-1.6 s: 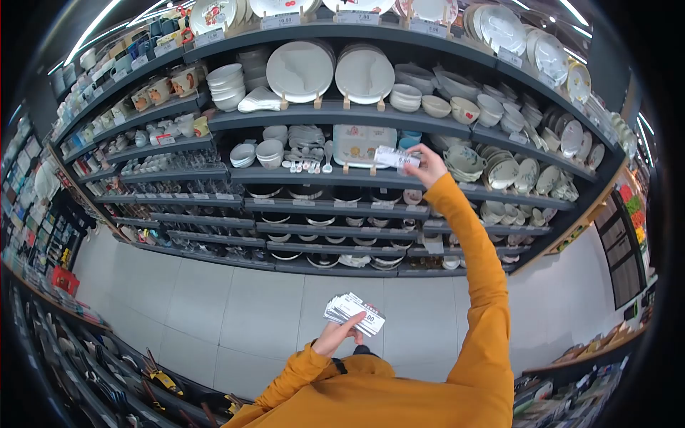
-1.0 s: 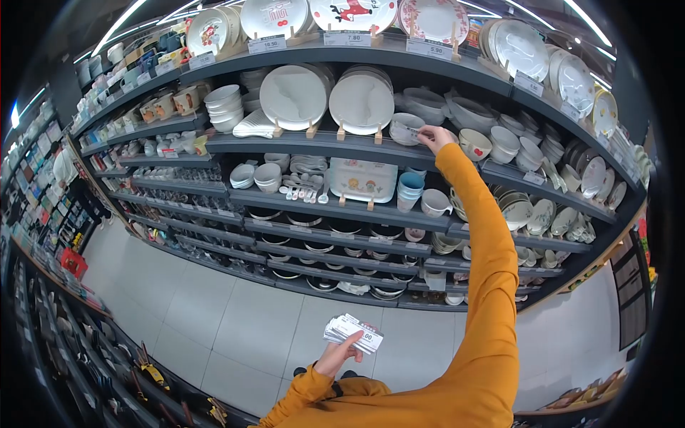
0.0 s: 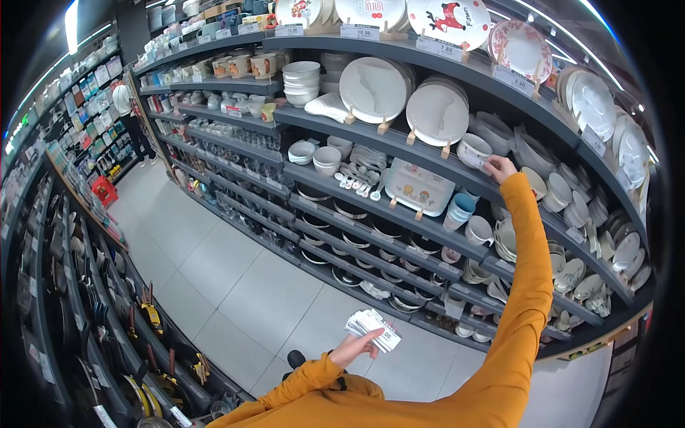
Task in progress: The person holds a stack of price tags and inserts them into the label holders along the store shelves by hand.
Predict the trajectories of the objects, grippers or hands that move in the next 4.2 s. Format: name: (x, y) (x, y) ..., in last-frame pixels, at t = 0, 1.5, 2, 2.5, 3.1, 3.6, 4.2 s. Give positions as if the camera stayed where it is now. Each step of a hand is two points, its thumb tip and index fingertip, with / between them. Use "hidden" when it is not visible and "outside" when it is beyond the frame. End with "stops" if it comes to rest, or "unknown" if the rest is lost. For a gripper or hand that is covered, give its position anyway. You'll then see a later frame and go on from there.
stack of white price tags: (372, 328) (370, 329) (331, 318) (259, 306) (212, 296) stops
white price tag: (477, 156) (472, 168) stops
white 3.00 price tag: hidden hidden (344, 323) (297, 299) (240, 236) (230, 227) (228, 223)
left hand: (382, 330)/(389, 329) (377, 333)/(384, 331) (344, 319)/(346, 320) (269, 308)/(274, 310) (217, 302)/(224, 304) (214, 305)/(220, 307) (213, 308)/(222, 305)
right hand: (485, 167)/(487, 165) (486, 168)/(483, 164) (356, 322)/(359, 319) (299, 307)/(303, 304) (228, 242)/(237, 232) (219, 232)/(225, 221) (215, 229)/(225, 215)

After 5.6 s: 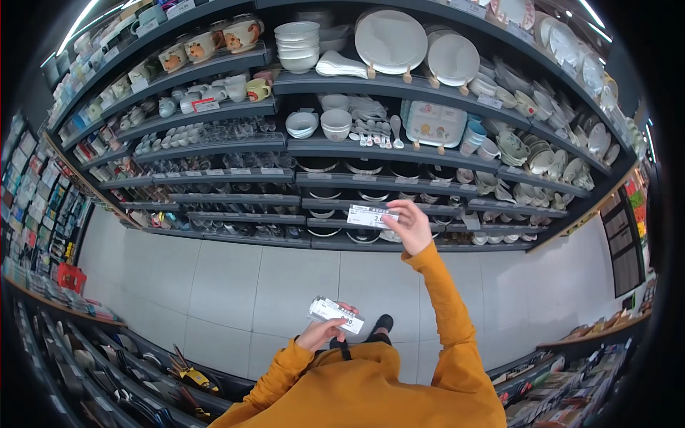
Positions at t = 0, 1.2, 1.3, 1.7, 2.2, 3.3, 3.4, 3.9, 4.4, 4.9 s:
stack of white price tags: (336, 314) (367, 226) (367, 223) (351, 233) (297, 271) (282, 312) stops
white 3.00 price tag: (372, 216) (371, 139) stops
white 9.80 price tag: hidden hidden hidden hidden (312, 270) (286, 206) (286, 206) (282, 207) (279, 213) (286, 211)
left hand: (344, 321)/(349, 312) (376, 228)/(376, 222) (377, 225)/(377, 218) (362, 230)/(364, 233) (308, 277)/(312, 275) (290, 317)/(299, 313) stops
right hand: (385, 219)/(389, 207) (382, 137)/(378, 135) (382, 140)/(378, 137) (369, 185)/(368, 186) (327, 273)/(332, 273) (304, 220)/(300, 213) (303, 221)/(299, 213) (299, 222)/(295, 214) (297, 227)/(295, 224) (302, 227)/(300, 219)

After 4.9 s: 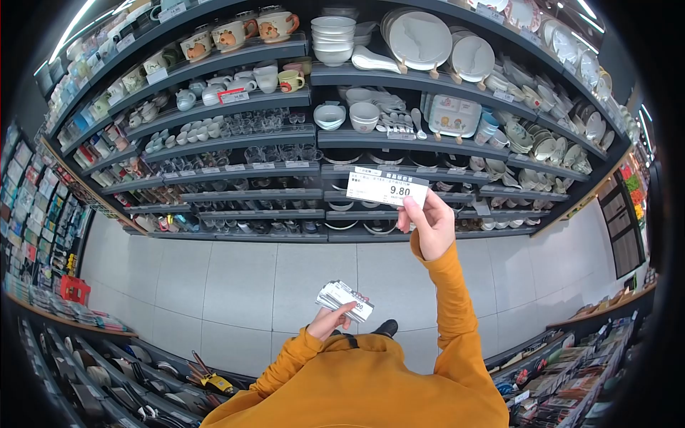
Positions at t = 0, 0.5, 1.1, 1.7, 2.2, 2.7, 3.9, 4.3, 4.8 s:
stack of white price tags: (345, 300) (344, 302) (346, 305) (347, 305) (318, 297) (323, 262) (339, 200) (337, 204) (333, 225)
white 9.80 price tag: (387, 187) (395, 182) (402, 183) (410, 192) (351, 209) (350, 129) (332, 59) (337, 66) (338, 66)
left hand: (353, 304)/(360, 298) (354, 307)/(358, 300) (356, 309)/(362, 304) (358, 308)/(363, 304) (327, 299)/(333, 295) (333, 259)/(337, 258) (348, 196)/(349, 194) (346, 202)/(347, 200) (344, 220)/(346, 219)
right hand: (407, 200)/(399, 195) (416, 197)/(408, 192) (424, 198)/(415, 191) (429, 207)/(421, 204) (368, 216)/(366, 217) (367, 130)/(367, 119) (346, 55)/(342, 50) (351, 61)/(347, 58) (345, 172)/(346, 176)

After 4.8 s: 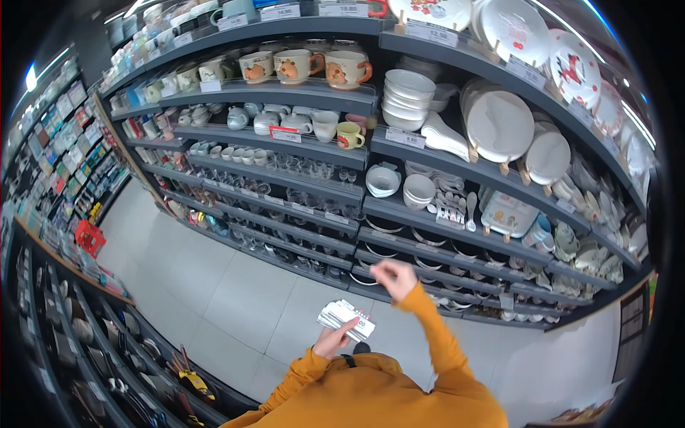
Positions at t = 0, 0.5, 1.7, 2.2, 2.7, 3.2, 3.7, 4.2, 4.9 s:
stack of white price tags: (346, 320) (303, 355) (441, 422) (442, 422) (446, 423) (434, 426) (360, 412) (228, 350) (245, 288)
white 4.00 price tag: hidden (315, 358) (536, 389) (519, 385) (503, 400) (483, 397) (394, 374) (273, 298) (270, 219)
left hand: (357, 320)/(361, 316) (316, 360)/(318, 358) (446, 427)/(451, 420) (450, 425)/(452, 418) (452, 426)/(452, 420) outside/(442, 424) (366, 419)/(373, 409) (233, 354)/(242, 347) (250, 290)/(259, 285)
right hand: (376, 272)/(376, 274) (326, 367)/(331, 366) (544, 398)/(544, 392) (526, 394)/(525, 392) (508, 410)/(506, 407) (490, 408)/(487, 405) (408, 387)/(406, 385) (286, 312)/(289, 310) (283, 228)/(285, 227)

